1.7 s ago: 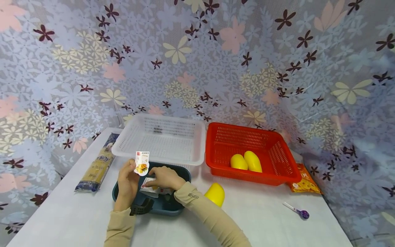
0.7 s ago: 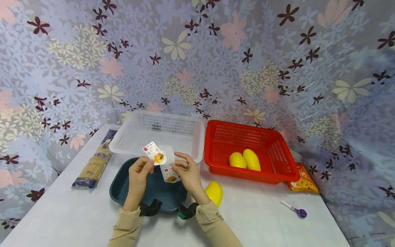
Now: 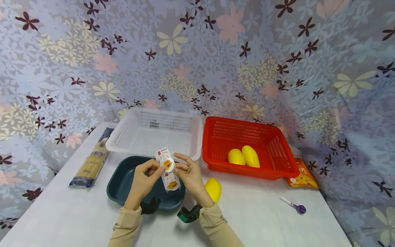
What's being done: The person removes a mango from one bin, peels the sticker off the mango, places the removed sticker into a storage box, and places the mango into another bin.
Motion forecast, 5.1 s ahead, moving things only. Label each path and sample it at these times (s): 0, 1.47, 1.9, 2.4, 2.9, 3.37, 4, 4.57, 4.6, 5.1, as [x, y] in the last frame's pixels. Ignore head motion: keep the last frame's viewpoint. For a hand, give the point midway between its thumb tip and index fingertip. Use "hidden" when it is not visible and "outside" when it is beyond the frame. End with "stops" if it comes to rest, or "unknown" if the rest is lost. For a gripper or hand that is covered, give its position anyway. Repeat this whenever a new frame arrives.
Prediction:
yellow mango: [212, 190] [212, 190] [212, 190] [212, 190] [212, 190] [212, 190] [212, 190] [212, 190] [212, 190] [210, 202]
printed fruit sticker: [165, 159] [168, 160] [175, 156] [174, 162] [164, 163] [158, 171] [154, 185] hidden hidden hidden
white sticker backing strip: [171, 178] [172, 177] [178, 172] [175, 171] [169, 175] [163, 181] [159, 184] [154, 191] [154, 191] [150, 193]
left hand: [168, 170] [170, 170] [150, 156] [178, 162] [167, 154] [154, 152] [157, 165] [147, 167] [147, 167] [155, 162]
right hand: [179, 161] [180, 161] [188, 157] [186, 158] [180, 163] [178, 165] [195, 159] [209, 172] [209, 173] [206, 201]

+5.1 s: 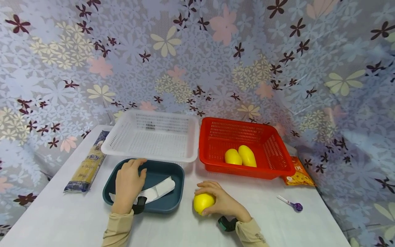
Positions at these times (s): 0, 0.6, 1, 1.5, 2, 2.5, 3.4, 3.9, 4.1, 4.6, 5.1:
yellow mango: [205, 202] [203, 201] [203, 200] [205, 186] [197, 164] [183, 151] [206, 149] [217, 146] [220, 145] [230, 139] [227, 138]
left hand: [151, 164] [157, 164] [160, 163] [164, 162] [164, 164] [164, 164] [180, 168] [203, 174] [213, 175] [216, 173] [215, 172]
right hand: [203, 202] [204, 198] [204, 197] [208, 183] [201, 162] [189, 150] [208, 147] [216, 145] [221, 144] [229, 139] [226, 139]

